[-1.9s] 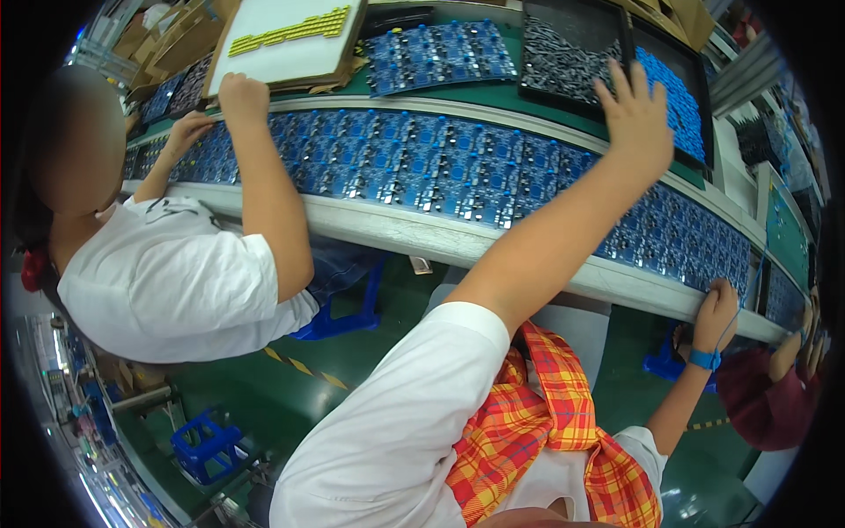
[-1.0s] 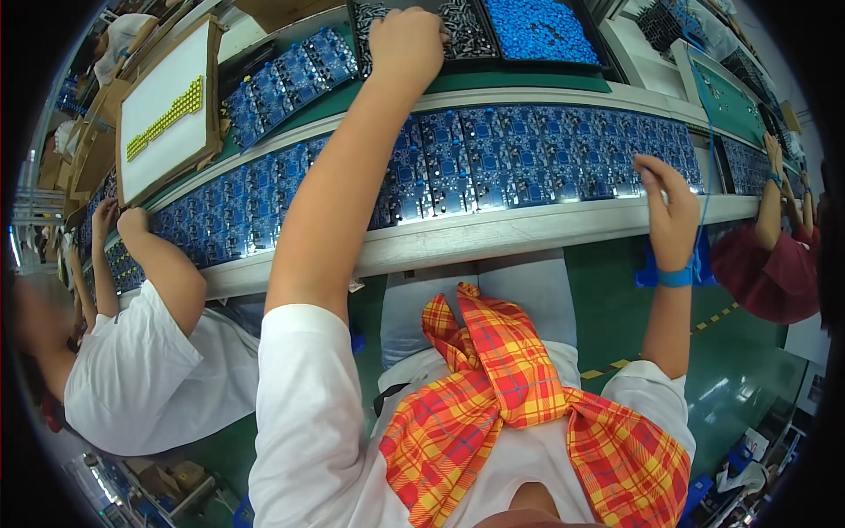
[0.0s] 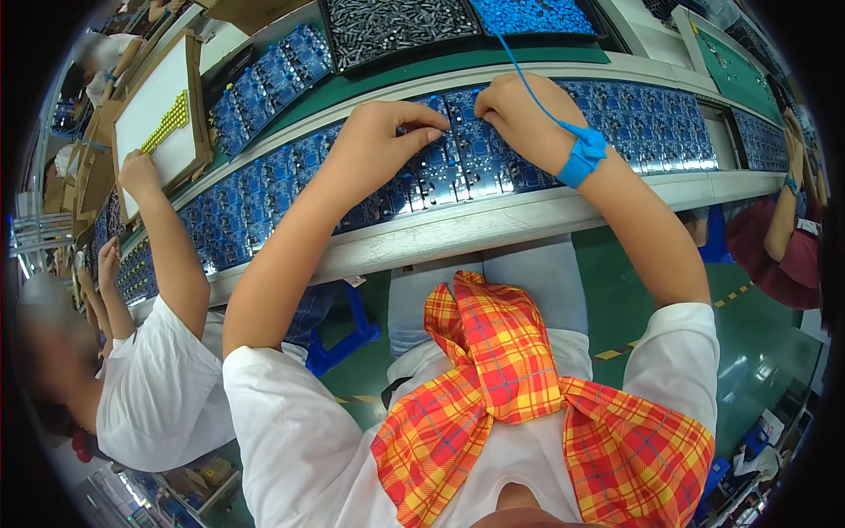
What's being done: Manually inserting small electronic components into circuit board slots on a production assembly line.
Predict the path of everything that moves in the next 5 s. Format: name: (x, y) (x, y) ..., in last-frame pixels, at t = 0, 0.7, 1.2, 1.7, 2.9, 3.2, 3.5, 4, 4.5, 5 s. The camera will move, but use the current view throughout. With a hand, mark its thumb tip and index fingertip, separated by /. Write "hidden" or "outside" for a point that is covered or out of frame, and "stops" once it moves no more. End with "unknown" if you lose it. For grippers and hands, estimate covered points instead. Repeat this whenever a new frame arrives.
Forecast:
small black capacitor: (445, 131) (461, 146) hidden hidden hidden hidden hidden hidden hidden hidden
small black capacitor: hidden hidden hidden hidden (422, 95) (427, 147) (430, 157) hidden hidden hidden
small blue component: hidden hidden hidden hidden (474, 124) (459, 149) hidden hidden hidden hidden
left hand: (436, 137)/(444, 125) (452, 148)/(456, 138) (457, 151)/(462, 146) (453, 157)/(457, 150) (416, 93)/(423, 93) (417, 146)/(425, 139) (415, 161)/(420, 155) (376, 204)/(390, 196) (369, 202)/(388, 195) (376, 203)/(394, 200)
right hand: (494, 113)/(488, 110) (485, 105)/(478, 98) (507, 13)/(515, 12) outside (488, 150)/(485, 145) (476, 158)/(473, 149) (482, 15)/(491, 11) (422, 22)/(427, 21) (425, 16)/(429, 14) (448, 4)/(449, 5)

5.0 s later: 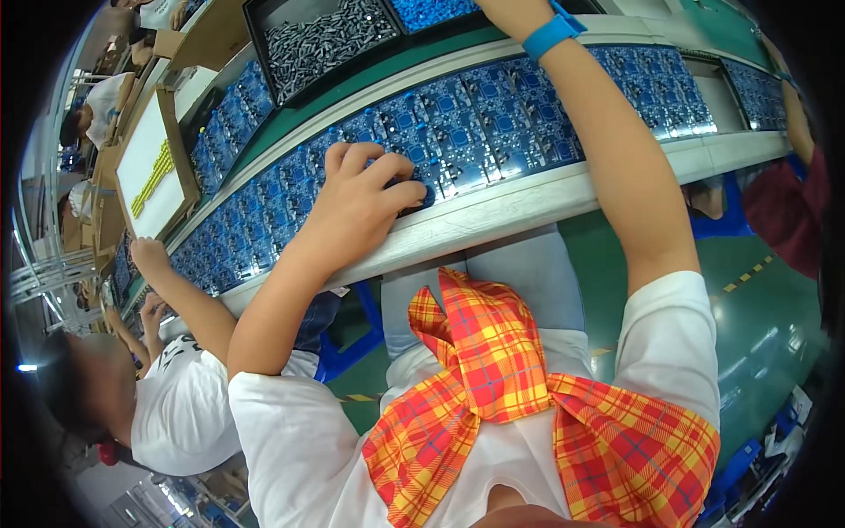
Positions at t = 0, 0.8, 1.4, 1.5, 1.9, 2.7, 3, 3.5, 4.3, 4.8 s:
small black capacitor: hidden hidden hidden hidden hidden hidden (392, 80) (407, 106) hidden hidden
left hand: (397, 201)/(416, 195) (393, 214)/(409, 201) (397, 212)/(408, 199) (398, 213)/(405, 201) (406, 209)/(409, 201) (327, 29)/(325, 28) (387, 82)/(387, 70) (398, 107)/(400, 99) (413, 110)/(420, 107) (412, 110)/(422, 107)
right hand: outside outside (443, 63)/(442, 62) (448, 68)/(449, 70) (449, 67)/(455, 62) (448, 66)/(448, 64) (447, 67)/(448, 65) (442, 56)/(443, 56) outside outside

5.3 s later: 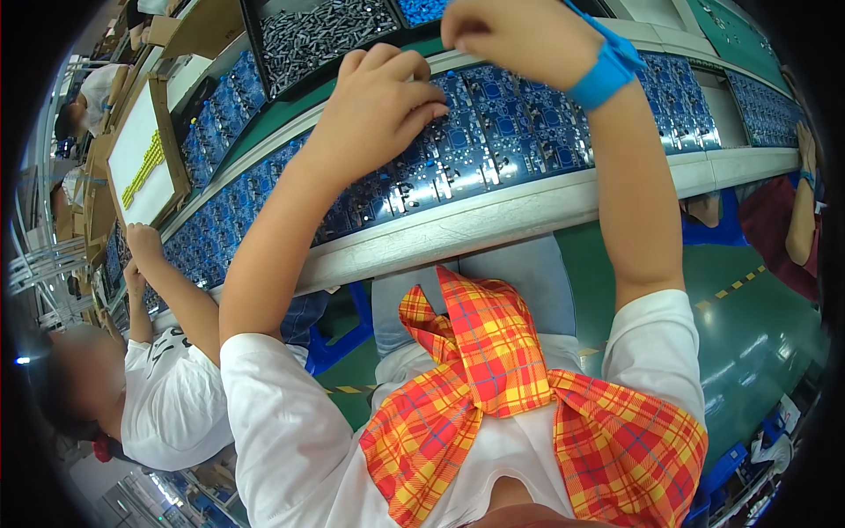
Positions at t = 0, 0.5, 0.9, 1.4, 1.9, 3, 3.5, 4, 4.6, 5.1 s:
small black capacitor: hidden hidden (418, 77) (419, 123) (439, 145) (450, 145) hidden hidden hidden hidden
left hand: (429, 108)/(432, 105) (345, 6)/outside (399, 75)/(401, 68) (405, 127)/(413, 114) (426, 145)/(438, 129) (432, 145)/(450, 137) (419, 148)/(449, 142) (337, 20)/(334, 10) (325, 16)/(319, 15) (377, 109)/(393, 98)
right hand: (455, 37)/(455, 33) (471, 93)/(461, 95) (467, 92)/(467, 94) (459, 37)/(464, 31) outside outside outside (466, 118)/(462, 114) (483, 129)/(481, 129) (483, 129)/(481, 129)

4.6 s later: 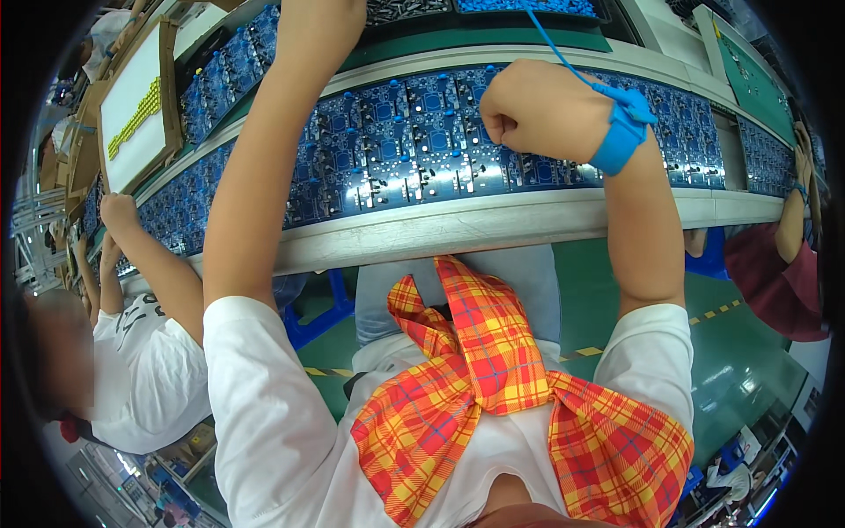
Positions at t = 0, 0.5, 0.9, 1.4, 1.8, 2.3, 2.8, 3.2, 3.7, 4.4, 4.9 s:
small black capacitor: hidden (435, 81) (443, 119) (468, 179) hidden hidden hidden hidden hidden hidden hidden
left hand: outside (410, 87)/(428, 79) (429, 122)/(442, 112) (447, 170)/(457, 161) (459, 179)/(470, 172) (453, 189)/(462, 180) outside outside outside (476, 84)/(484, 75) (478, 91)/(487, 81)
right hand: (510, 128)/(508, 128) (511, 128)/(509, 128) (513, 132)/(508, 124) outside outside outside (536, 55)/(534, 52) (534, 61)/(532, 59) (533, 62)/(533, 57) (532, 56)/(533, 56) (538, 0)/outside

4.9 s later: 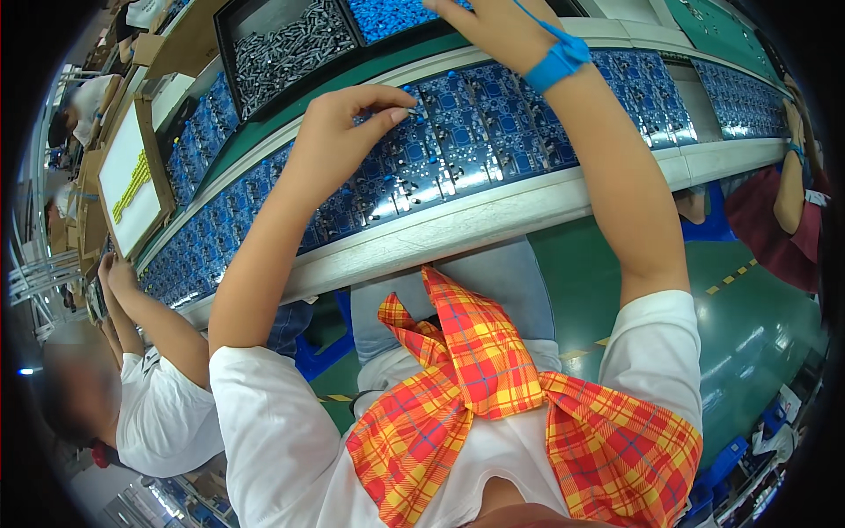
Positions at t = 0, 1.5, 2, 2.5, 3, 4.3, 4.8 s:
left hand: (401, 114)/(410, 101) (424, 107)/(435, 105) (349, 42)/(351, 31) (307, 42)/(305, 36) (336, 53)/(339, 46) unknown
right hand: (432, 8)/(438, 0) (445, 28)/(440, 19) (456, 74)/(450, 66) (474, 99)/(472, 94) (476, 103)/(477, 97) outside/(457, 4) (454, 31)/(448, 22)

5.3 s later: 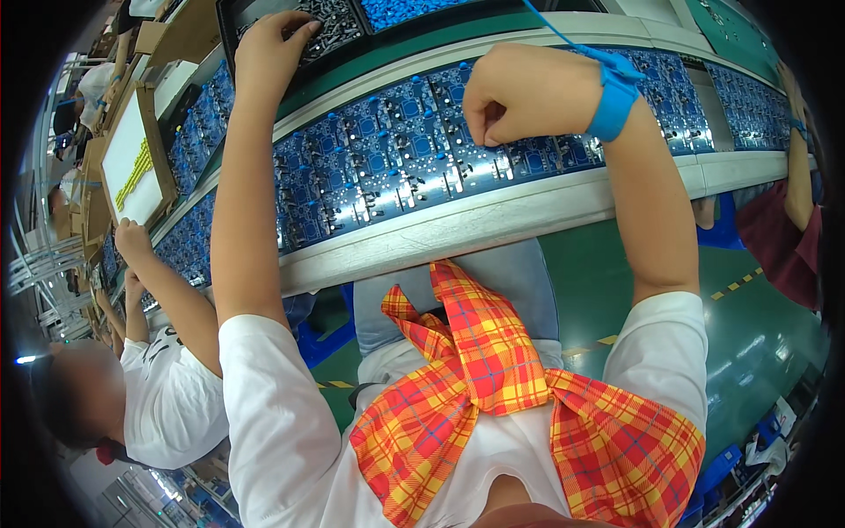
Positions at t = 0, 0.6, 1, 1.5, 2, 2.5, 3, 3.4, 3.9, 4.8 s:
small black capacitor: hidden (393, 44) (429, 93) (467, 177) hidden hidden hidden hidden hidden hidden
small black capacitor: hidden hidden hidden hidden hidden hidden hidden hidden (343, 12) (467, 80)
left hand: (311, 22)/(304, 17) (377, 46)/(380, 32) (418, 99)/(424, 84) (445, 169)/(456, 161) (446, 181)/(462, 176) (444, 178)/(466, 176) (453, 151)/(468, 138) (324, 14)/(319, 11) (344, 13)/(339, 2) (457, 82)/(464, 70)
right hand: (490, 133)/(486, 129) (497, 131)/(493, 128) (472, 92)/(465, 87) (441, 8)/(445, 1) outside outside (506, 45)/(499, 39) (509, 52)/(505, 43) (512, 53)/(508, 46) (501, 12)/(494, 7)

